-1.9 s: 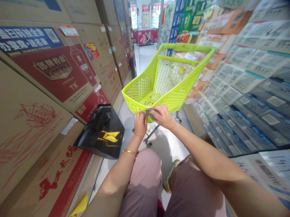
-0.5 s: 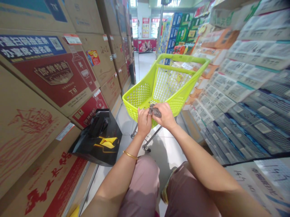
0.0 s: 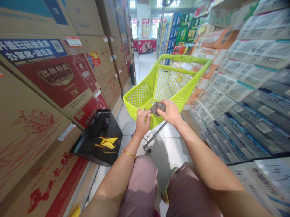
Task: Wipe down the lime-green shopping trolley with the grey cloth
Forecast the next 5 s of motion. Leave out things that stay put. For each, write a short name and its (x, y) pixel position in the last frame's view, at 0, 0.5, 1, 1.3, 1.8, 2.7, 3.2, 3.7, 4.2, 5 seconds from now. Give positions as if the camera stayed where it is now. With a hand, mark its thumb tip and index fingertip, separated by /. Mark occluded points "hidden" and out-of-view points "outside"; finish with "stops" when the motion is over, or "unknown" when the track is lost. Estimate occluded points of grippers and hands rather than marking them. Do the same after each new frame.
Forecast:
lime-green shopping trolley: (160, 90) (163, 94) (163, 94) (162, 93) (160, 92) (172, 102) (176, 101) stops
grey cloth: (158, 108) (151, 111) (145, 116) (151, 112) (155, 108) (140, 118) (149, 116) (154, 114) (144, 115) (148, 110)
left hand: (150, 114)/(152, 114) (141, 116)/(144, 117) (140, 115)/(143, 118) (140, 114)/(143, 116) (142, 114)/(145, 117) (134, 119)/(139, 121) (137, 117)/(142, 116) (135, 117)/(142, 116) (137, 118)/(142, 120) (138, 118)/(143, 117)
right hand: (157, 108)/(158, 106) (150, 111)/(151, 109) (143, 121)/(139, 110) (152, 116)/(148, 109) (154, 111)/(153, 107) (138, 121)/(135, 115) (149, 120)/(148, 113) (152, 116)/(152, 109) (141, 118)/(145, 111) (142, 120)/(149, 109)

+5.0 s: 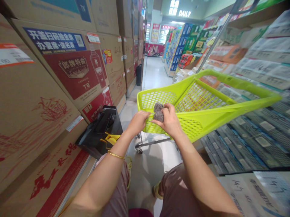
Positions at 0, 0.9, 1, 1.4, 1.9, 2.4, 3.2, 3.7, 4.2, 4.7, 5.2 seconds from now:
grey cloth: (159, 112) (153, 118) (158, 118) (165, 116) (152, 118) (164, 117) (159, 115) (157, 115) (162, 115) (155, 115) (158, 115)
right hand: (152, 121)/(159, 110) (153, 122)/(151, 114) (158, 121)/(157, 114) (163, 117)/(164, 112) (154, 120)/(149, 112) (166, 119)/(163, 112) (157, 117)/(158, 111) (159, 118)/(154, 114) (163, 119)/(159, 113) (156, 118)/(152, 116) (159, 117)/(156, 114)

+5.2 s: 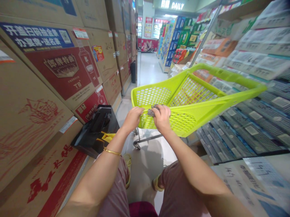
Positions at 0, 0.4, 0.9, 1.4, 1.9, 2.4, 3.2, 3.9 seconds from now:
grey cloth: (153, 111) (146, 112) (168, 108) (146, 111) (165, 109) (148, 110) (153, 117) (148, 116)
left hand: (141, 113)/(146, 112) (141, 112)/(145, 111) (141, 112)/(145, 111) (140, 113)/(144, 112) (141, 112)/(144, 110) (141, 112)/(146, 112) (140, 122)/(144, 118) (141, 118)/(142, 121)
right hand: (154, 113)/(151, 110) (147, 115)/(144, 112) (168, 112)/(163, 109) (145, 115)/(142, 113) (165, 113)/(161, 110) (145, 115)/(142, 112) (151, 123)/(148, 123) (146, 121)/(143, 118)

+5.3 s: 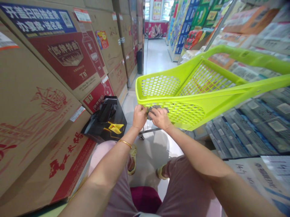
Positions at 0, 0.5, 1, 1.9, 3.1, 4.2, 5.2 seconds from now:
grey cloth: (154, 112) (153, 111) (153, 110) (152, 108) (153, 111) (151, 112) (161, 105)
left hand: (145, 110)/(149, 110) (145, 109)/(148, 112) (146, 109)/(148, 112) (145, 110)/(148, 114) (145, 109)/(147, 110) (143, 108)/(145, 110) (152, 111)/(154, 108)
right hand: (151, 117)/(148, 114) (152, 113)/(148, 110) (152, 115)/(148, 112) (152, 110)/(148, 108) (150, 117)/(147, 115) (149, 119)/(147, 118) (162, 109)/(157, 104)

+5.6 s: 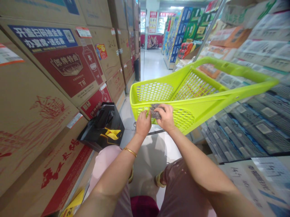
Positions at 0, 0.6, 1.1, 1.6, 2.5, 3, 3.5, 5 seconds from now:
lime-green shopping trolley: (181, 97) (180, 97) (179, 97) (177, 98) (175, 97) (174, 97) stops
grey cloth: (156, 111) (152, 111) (151, 115) (149, 118) (149, 122) (151, 111) (148, 123) (149, 111)
left hand: (149, 116)/(151, 112) (148, 115)/(149, 116) (146, 115)/(147, 114) (144, 115)/(146, 111) (144, 116)/(146, 111) (144, 115)/(145, 113) (144, 114)/(146, 112) (142, 115)/(145, 114)
right hand: (156, 115)/(153, 111) (153, 114)/(148, 110) (150, 119)/(146, 116) (148, 119)/(145, 117) (145, 126)/(143, 125) (152, 113)/(148, 111) (146, 127)/(144, 127) (149, 112)/(146, 110)

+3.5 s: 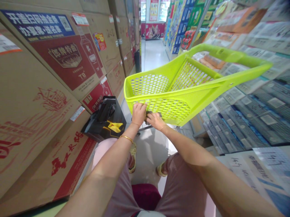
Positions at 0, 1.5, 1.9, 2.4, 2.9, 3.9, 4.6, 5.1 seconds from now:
lime-green shopping trolley: (176, 87) (174, 88) (174, 88) (175, 87) (174, 87) (172, 85) stops
grey cloth: (150, 116) (150, 103) (151, 107) (150, 115) (151, 105) (151, 107) (156, 105) (152, 100)
left hand: (145, 107)/(147, 105) (143, 107)/(146, 107) (143, 107)/(146, 108) (143, 107)/(146, 106) (144, 107)/(146, 106) (140, 108)/(143, 105) (149, 102)/(148, 103) (145, 100)/(146, 103)
right hand: (147, 120)/(145, 120) (151, 104)/(148, 102) (151, 111)/(147, 110) (148, 117)/(146, 117) (153, 107)/(148, 104) (154, 111)/(149, 108) (158, 109)/(154, 106) (154, 104)/(150, 100)

